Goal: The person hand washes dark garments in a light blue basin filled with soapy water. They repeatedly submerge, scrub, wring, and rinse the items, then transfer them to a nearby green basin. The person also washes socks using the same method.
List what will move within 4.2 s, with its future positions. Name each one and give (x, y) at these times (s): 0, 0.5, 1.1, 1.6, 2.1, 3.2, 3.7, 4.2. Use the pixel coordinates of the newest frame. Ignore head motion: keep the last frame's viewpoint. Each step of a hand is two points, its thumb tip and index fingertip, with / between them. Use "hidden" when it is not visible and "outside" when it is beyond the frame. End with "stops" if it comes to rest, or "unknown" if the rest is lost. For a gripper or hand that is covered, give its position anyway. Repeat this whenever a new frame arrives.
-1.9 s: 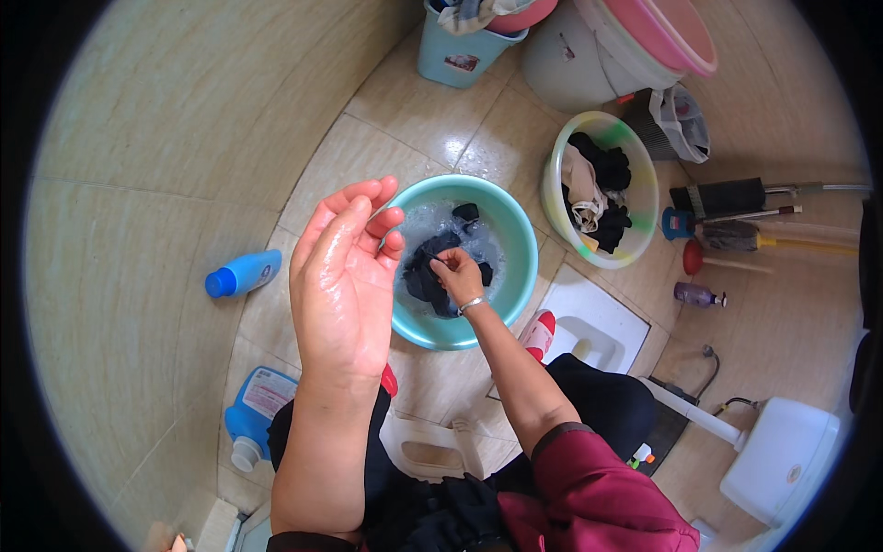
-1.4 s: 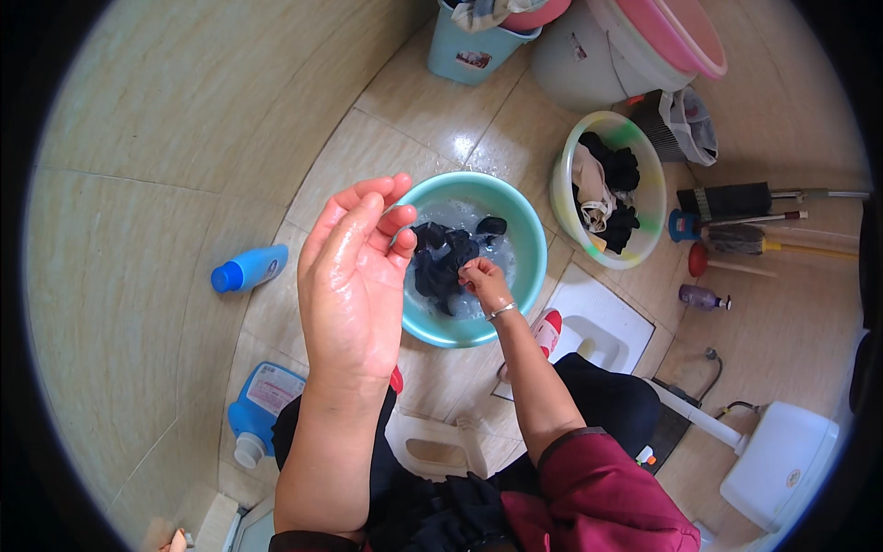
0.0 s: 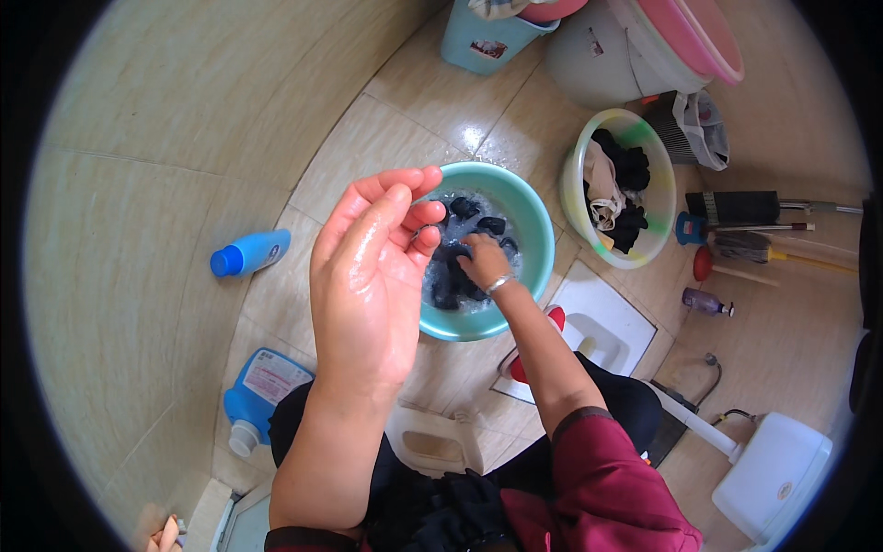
dark sock: (455, 257) (448, 275) (451, 285) (539, 295) (562, 287) (569, 286) (616, 326) (531, 246)
dark gray sock: hidden hidden hidden (526, 260) (536, 240) (524, 229) (567, 213) (467, 239)
left hand: (389, 186)/(410, 172) (396, 189)/(415, 173) (395, 180)/(414, 166) (488, 239)/(498, 206) (504, 240)/(514, 226) (479, 257)/(477, 218) (480, 256)/(478, 235) (481, 261)/(469, 257)
right hand: (459, 264)/(464, 243) (450, 273)/(448, 251) (463, 295)/(457, 280) (552, 280)/(554, 261) (574, 256)/(573, 247) (574, 253)/(571, 238) (663, 265)/(648, 246) (541, 230)/(533, 217)

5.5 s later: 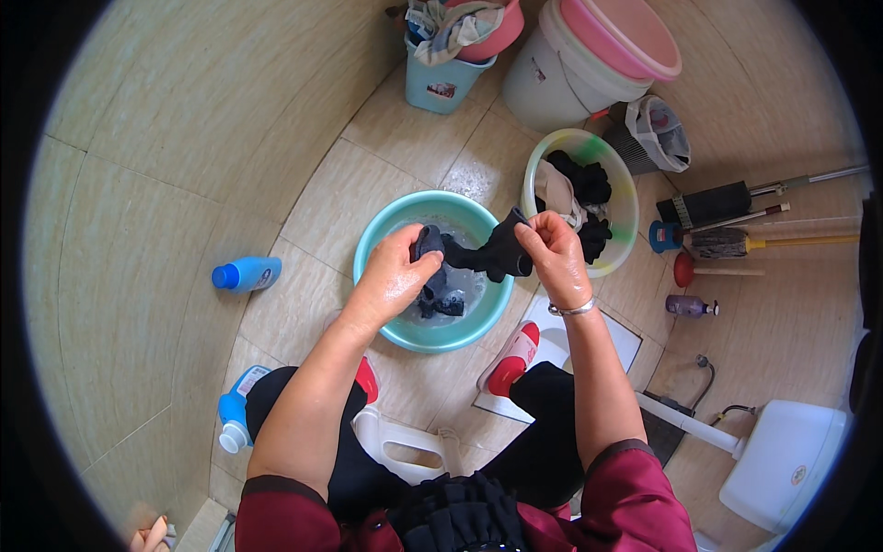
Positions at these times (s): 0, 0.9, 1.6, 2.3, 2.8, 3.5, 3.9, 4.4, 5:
dark sock: (497, 253) (469, 245) (488, 250) (493, 244) (477, 244) (475, 279) (483, 236) (469, 241) (474, 245)
dark gray sock: (429, 259) (448, 259) (437, 258) (419, 244) (433, 247) (458, 239) (455, 253) (450, 253) (404, 238)
left hand: (439, 255)/(433, 249) (457, 262)/(459, 244) (444, 256)/(441, 248) (427, 229)/(418, 218) (432, 229)/(423, 228) (446, 238)/(446, 237) (423, 261)/(437, 243) (465, 271)/(440, 237) (405, 228)/(407, 219)
right hand: (517, 227)/(523, 229) (481, 252)/(476, 217) (486, 262)/(488, 219) (507, 226)/(518, 221) (487, 236)/(497, 226) (467, 251)/(470, 241) (493, 231)/(502, 224) (472, 240)/(483, 229) (497, 220)/(497, 212)

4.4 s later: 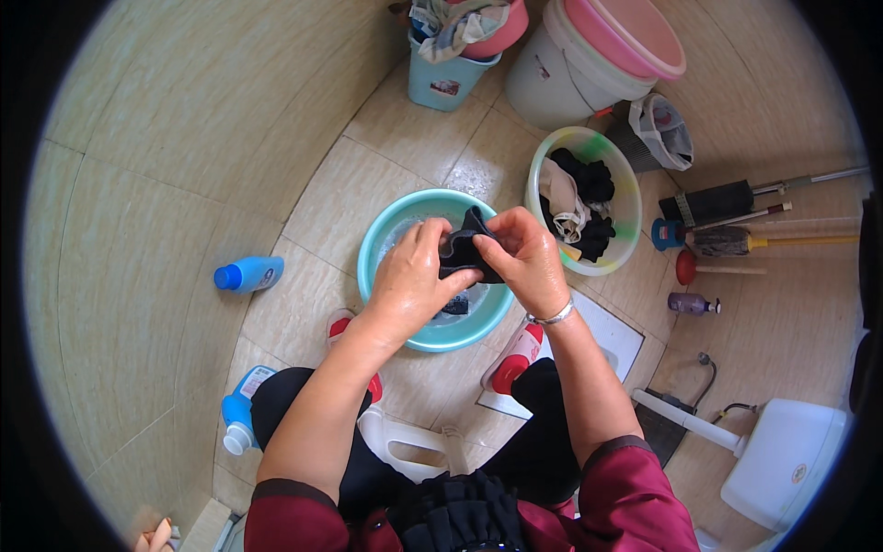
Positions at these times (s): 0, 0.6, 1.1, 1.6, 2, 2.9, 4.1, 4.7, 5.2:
dark sock: (476, 241) (481, 246) (457, 252) (465, 251) (473, 267) (448, 283) (508, 293) (477, 294) (475, 281)
dark gray sock: (457, 254) (410, 238) (440, 246) hidden hidden hidden hidden hidden hidden
left hand: (472, 272)/(447, 238) (411, 228)/(412, 219) (444, 254)/(440, 232) (454, 276)/(454, 252) (370, 208)/(379, 190) (358, 226)/(369, 218) (477, 298)/(479, 299) (472, 292)/(484, 288) (447, 296)/(465, 303)
right hand: (480, 240)/(490, 229) (505, 220)/(504, 212) (456, 250)/(458, 230) (447, 264)/(465, 238) (508, 266)/(501, 248) (455, 274)/(455, 267) (543, 264)/(540, 252) (505, 257)/(451, 263) (492, 244)/(489, 229)

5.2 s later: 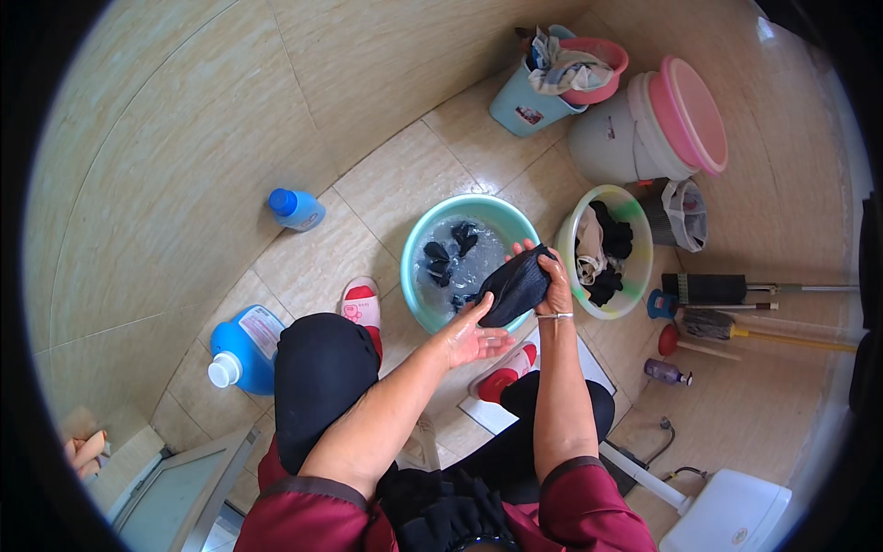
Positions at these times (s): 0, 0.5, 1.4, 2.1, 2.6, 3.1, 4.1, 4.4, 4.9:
dark sock: (515, 286) (502, 288) (514, 275) (507, 245) (546, 266) (556, 319) (508, 331) (510, 329) (538, 241)
left hand: (489, 290)/(495, 304) (481, 250)/(477, 258) (530, 228)/(523, 232) (495, 192)/(515, 221) (567, 225)/(562, 230) (597, 354)/(575, 342) (507, 384)/(501, 378) (514, 382)/(506, 377) (522, 229)/(528, 192)
right hand: (540, 258)/(539, 245) (520, 272)/(529, 272) (525, 255)/(504, 252) (508, 292)/(521, 280) (572, 251)/(555, 246) (535, 265)/(528, 276) (491, 288)/(492, 302) (501, 286)/(499, 300) (576, 249)/(557, 234)

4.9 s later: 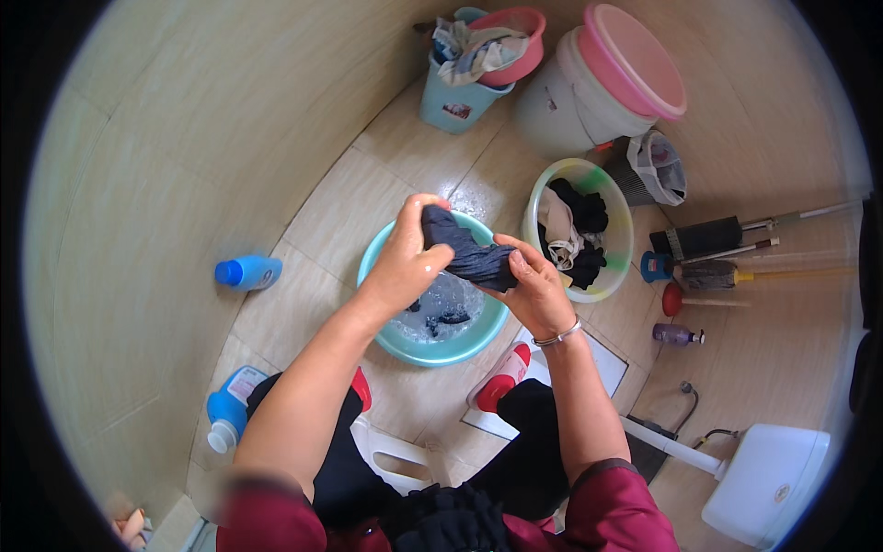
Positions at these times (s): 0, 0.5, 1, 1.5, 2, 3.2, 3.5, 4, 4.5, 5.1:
dark sock: (470, 255) (450, 222) (455, 250) (467, 268) (534, 262) (430, 307) (427, 311) (469, 284) (475, 274) hidden
left hand: (446, 249)/(445, 205) (410, 194)/(415, 192) (397, 193)/(441, 208) (426, 205)/(443, 219) (471, 285)/(476, 253) (412, 239)/(417, 228) (413, 243)/(420, 234) (416, 215)/(422, 211) (421, 216)/(426, 213) (423, 242)/(427, 234)
right hand: (517, 254)/(496, 240) (522, 249)/(503, 222) (534, 236)/(480, 232) (533, 253)/(510, 218) (588, 247)/(587, 227) (453, 295)/(450, 285) (450, 299)/(447, 287) (502, 277)/(495, 269) (502, 275)/(496, 261) (440, 295)/(449, 280)

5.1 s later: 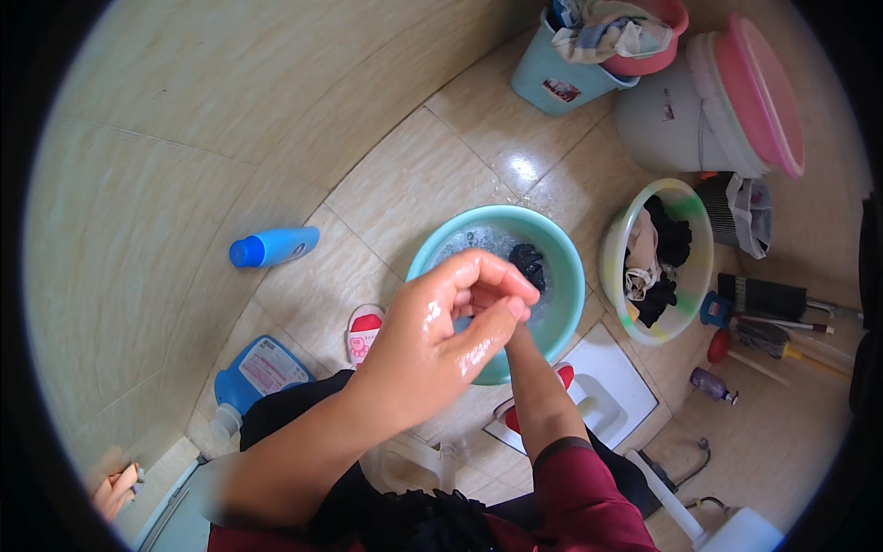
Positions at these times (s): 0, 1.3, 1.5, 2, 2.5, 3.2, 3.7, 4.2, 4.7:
dark sock: hidden (469, 265) (480, 268) (519, 278) (525, 288) (522, 295) (520, 300) (587, 345) (564, 288)
left hand: (517, 309)/(524, 295) (465, 308)/(483, 288) (457, 305)/(472, 288) (475, 228)/(485, 223) (479, 235)/(494, 228) (470, 291)/(486, 275) (489, 227)/(500, 227) (517, 351)/(548, 266) (510, 275)/(508, 244)
right hand: (494, 293)/(508, 278) (455, 295)/(468, 259) (462, 294)/(470, 263) (540, 280)/(551, 281) (542, 271)/(541, 266) (471, 293)/(473, 277) (565, 292)/(563, 277) (647, 375)/(655, 357) (647, 296)/(628, 285)

